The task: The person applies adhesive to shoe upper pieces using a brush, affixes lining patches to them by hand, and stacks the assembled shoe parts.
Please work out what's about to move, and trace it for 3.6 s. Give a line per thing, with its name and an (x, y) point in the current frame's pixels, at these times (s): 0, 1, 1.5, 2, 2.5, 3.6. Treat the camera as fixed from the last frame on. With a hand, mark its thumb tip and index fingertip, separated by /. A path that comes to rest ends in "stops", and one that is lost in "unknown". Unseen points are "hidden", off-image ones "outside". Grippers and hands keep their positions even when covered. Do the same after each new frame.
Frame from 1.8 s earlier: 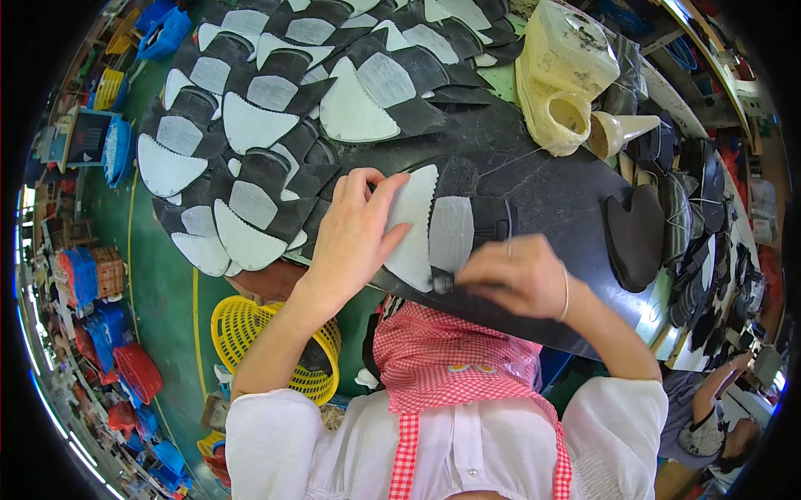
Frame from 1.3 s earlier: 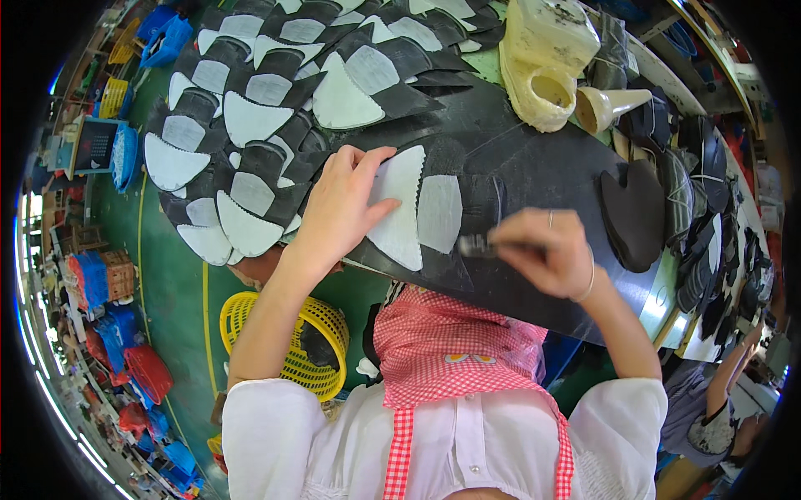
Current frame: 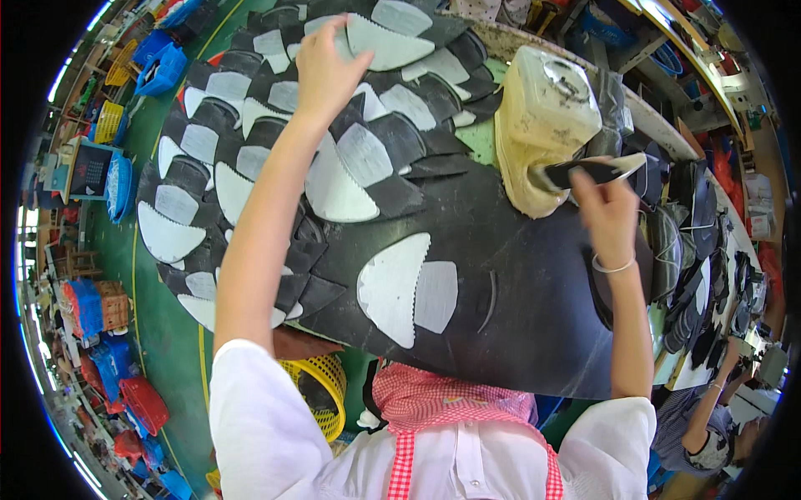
black-handled glue brush: (578, 172) (503, 338) (549, 304) (587, 171) (574, 165) (574, 165)
black shoe upper with white patches: (398, 20) (404, 83) stops
black shoe upper with white patches: (436, 295) (436, 295) (431, 292) (358, 74) (380, 84) (380, 84)
stack of black shoe uppers: hidden hidden hidden (704, 309) (692, 298) (719, 287)
left hand: (372, 58)/(341, 32) (392, 277)/(403, 235) (392, 269)/(390, 232) (298, 101)/(285, 88) (458, 197)/(469, 197) (531, 317)/(539, 313)
right hand: (578, 178)/(580, 179) (498, 315)/(499, 304) (549, 276)/(557, 261) (576, 196)/(587, 198) (654, 320)/(693, 298) (711, 323)/(726, 318)

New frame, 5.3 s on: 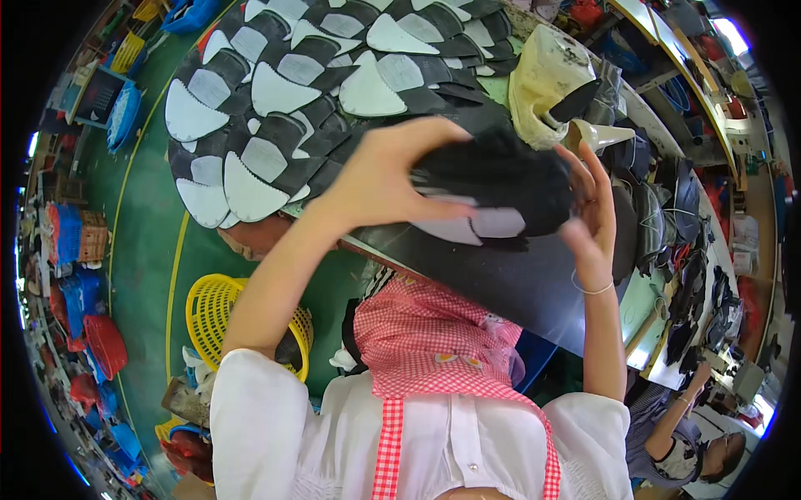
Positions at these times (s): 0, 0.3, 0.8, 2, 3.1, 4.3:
black-handled glue brush: (569, 106) (569, 106) (569, 106) (519, 136) (509, 239) (507, 144)
stack of black shoe uppers: (491, 187) (338, 55) (510, 214) (445, 228) stops
left hand: (462, 212)/(466, 142) (266, 58)/(272, 47) (472, 244)/(501, 160) (414, 190)/(420, 145) (413, 174)/(415, 140) (414, 181)/(416, 143)
right hand: (558, 220)/(584, 143) (435, 333)/(422, 303) (506, 272)/(560, 197) (509, 156)/(513, 162) (507, 253)/(505, 245) (505, 156)/(508, 152)

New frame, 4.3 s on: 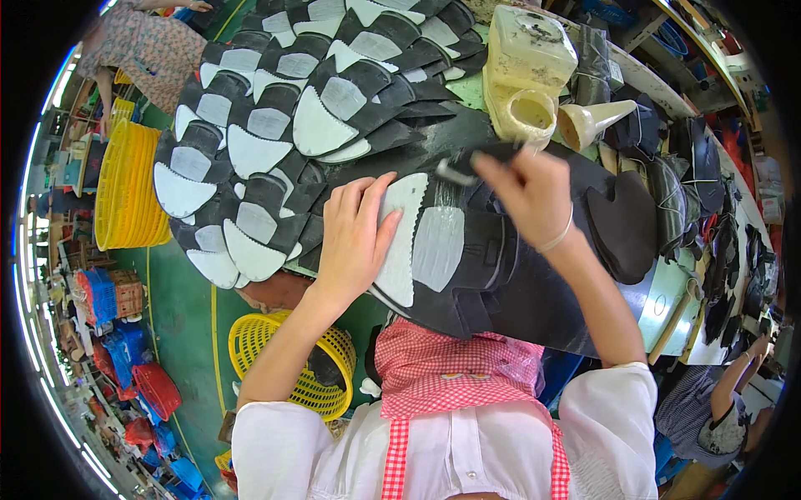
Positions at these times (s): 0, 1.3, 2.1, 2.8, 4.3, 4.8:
black-handled glue brush: (482, 162) (565, 105) (465, 340) (479, 336) (488, 150) (514, 247)
black shoe upper with white patches: (438, 247) (304, 163) (318, 157) stops
left hand: (398, 216)/(391, 177) (261, 183)/(251, 176) (402, 234)/(388, 188) (403, 229)/(389, 186) (394, 232)/(385, 188) (392, 210)/(383, 176)
right hand: (486, 172)/(489, 166) (569, 119)/(575, 125) (485, 327)/(467, 318) (501, 317)/(475, 314) (477, 180)/(493, 183) (515, 261)/(510, 245)

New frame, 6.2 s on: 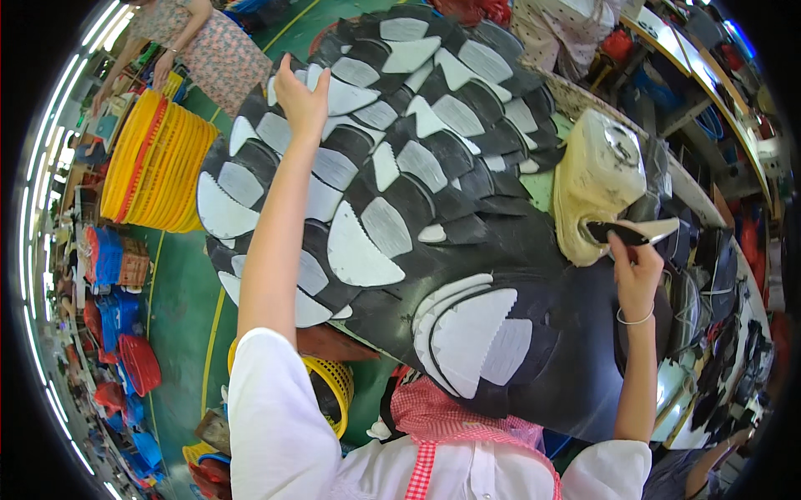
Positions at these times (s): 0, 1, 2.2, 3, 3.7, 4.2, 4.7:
black-handled glue brush: (613, 232) (588, 346) (495, 416) (631, 235) (529, 321) (524, 402) (495, 403)
black shoe upper with white patches: (506, 350) (506, 350) (481, 326) (302, 90) (308, 102) stops
black shoe upper with white patches: hidden hidden hidden (491, 357) (491, 357) (491, 357) (482, 329)
left hand: (327, 71)/(299, 59) (452, 301)/(459, 265) (452, 298)/(454, 257) (275, 110)/(248, 100) (464, 307)/(469, 271) (468, 295)/(470, 268) (472, 271)/(470, 245)
right hand: (623, 234)/(625, 226) (586, 347)/(585, 337) (507, 408)/(496, 402) (627, 243)/(633, 234) (530, 330)/(532, 318) (532, 399)/(531, 391) (506, 388)/(497, 382)

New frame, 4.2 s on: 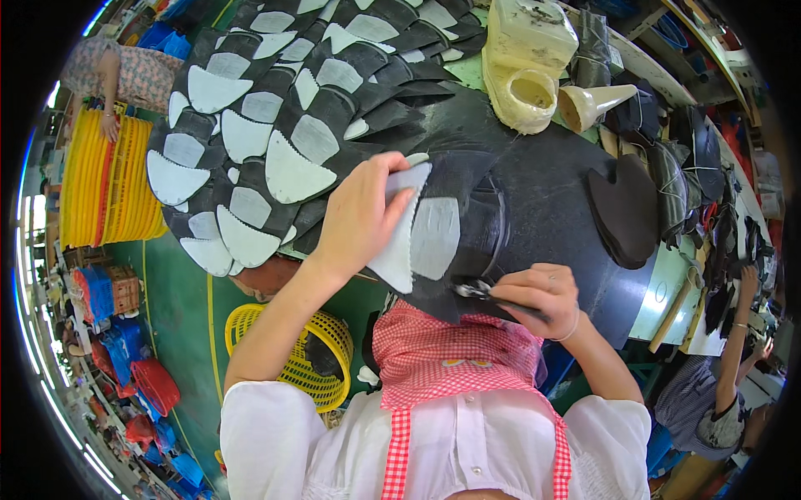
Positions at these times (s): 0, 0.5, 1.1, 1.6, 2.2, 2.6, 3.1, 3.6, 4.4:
black-handled glue brush: (501, 299) (460, 299) (592, 114) (562, 137) (522, 211) (490, 212) (557, 230) (591, 115) (512, 223)
black shoe upper with white patches: (436, 236) (422, 216) (222, 121) (197, 135) stops
black shoe upper with white patches: hidden hidden (430, 226) (430, 226) (430, 226) (430, 226) (315, 197) (188, 206) (188, 206)
left hand: (406, 190)/(397, 159) (405, 165)/(396, 139) (184, 135)/(168, 139) (350, 183)/(346, 158) (399, 193)/(386, 154) (402, 190)/(389, 150) (262, 215)/(239, 209) (303, 211)/(293, 187) (399, 203)/(390, 169)
right hand: (511, 295)/(504, 283) (471, 282)/(452, 271) (595, 116)/(591, 112) (563, 130)/(579, 152) (504, 244)/(496, 228) (496, 235)/(480, 217) (559, 232)/(551, 224) (591, 109)/(602, 132) (517, 240)/(507, 225)

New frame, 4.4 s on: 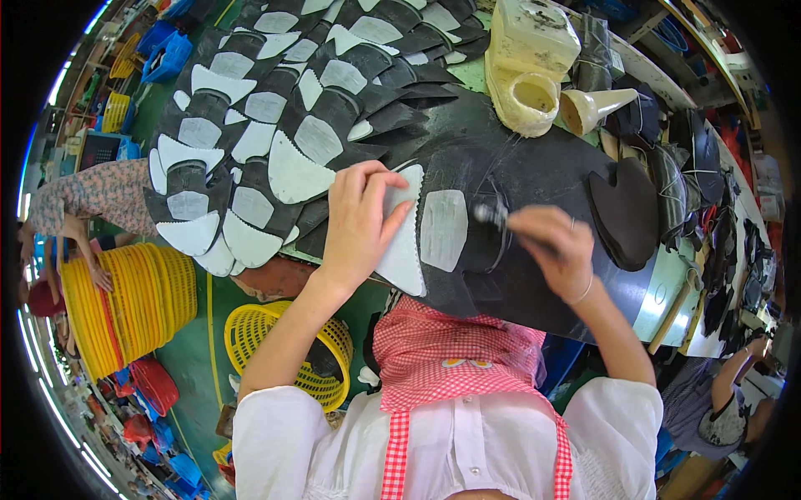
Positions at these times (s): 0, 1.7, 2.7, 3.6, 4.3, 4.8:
black-handled glue brush: (516, 226) (613, 118) (505, 306) (571, 146) (491, 190) (548, 223)
black shoe upper with white patches: hidden (441, 233) (441, 233) (432, 226) (301, 36) (301, 36)
left hand: (403, 204)/(395, 170) (374, 94)/(379, 82) (391, 226)/(390, 169) (379, 198)/(370, 162) (400, 230)/(404, 180) (395, 217)/(389, 178)
right hand: (521, 243)/(512, 229) (610, 113)/(608, 126) (516, 304)/(500, 294) (568, 143)/(570, 141) (503, 180)/(520, 185) (536, 231)/(529, 219)

